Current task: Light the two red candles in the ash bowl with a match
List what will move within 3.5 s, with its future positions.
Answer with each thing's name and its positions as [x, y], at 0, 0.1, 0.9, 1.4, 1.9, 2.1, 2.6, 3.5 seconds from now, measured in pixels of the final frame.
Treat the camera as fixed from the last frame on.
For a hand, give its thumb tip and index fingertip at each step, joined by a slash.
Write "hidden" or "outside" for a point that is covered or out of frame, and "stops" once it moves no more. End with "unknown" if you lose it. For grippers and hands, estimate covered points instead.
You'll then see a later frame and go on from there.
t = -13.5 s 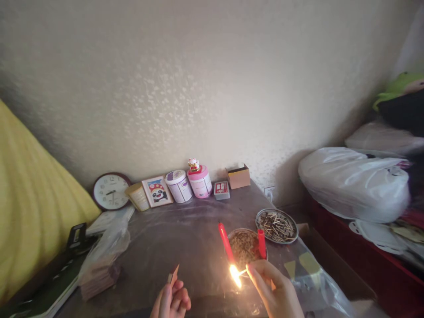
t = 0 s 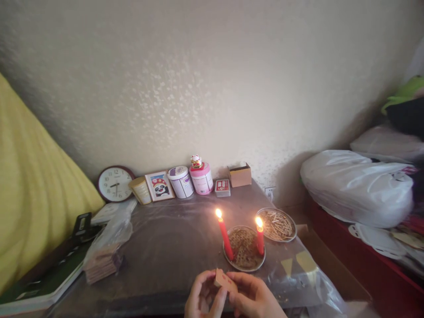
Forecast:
small brown matchbox: [225, 283] [225, 283] [221, 277] [221, 279] [217, 277] [217, 280] [218, 287] [219, 287]
right hand: [228, 296]/[219, 279] [228, 299]/[219, 280] [233, 293]/[226, 272] [231, 296]/[222, 275] [232, 291]/[229, 271] [235, 297]/[229, 272] [241, 289]/[234, 294] [241, 280]/[237, 290]

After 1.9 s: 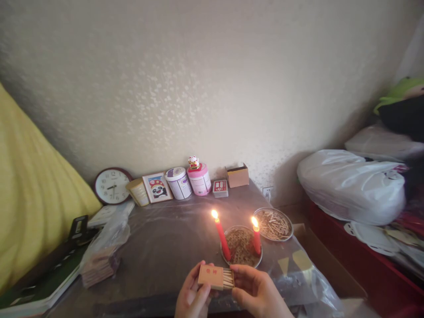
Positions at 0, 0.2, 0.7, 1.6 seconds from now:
small brown matchbox: [214, 277] [214, 280] [215, 287] [216, 288]
left hand: [207, 279]/[203, 264] [210, 277]/[208, 266] [219, 280]/[212, 272] [219, 279]/[211, 271]
right hand: [228, 291]/[226, 271] [231, 296]/[226, 272] [238, 289]/[231, 294] [238, 279]/[234, 290]

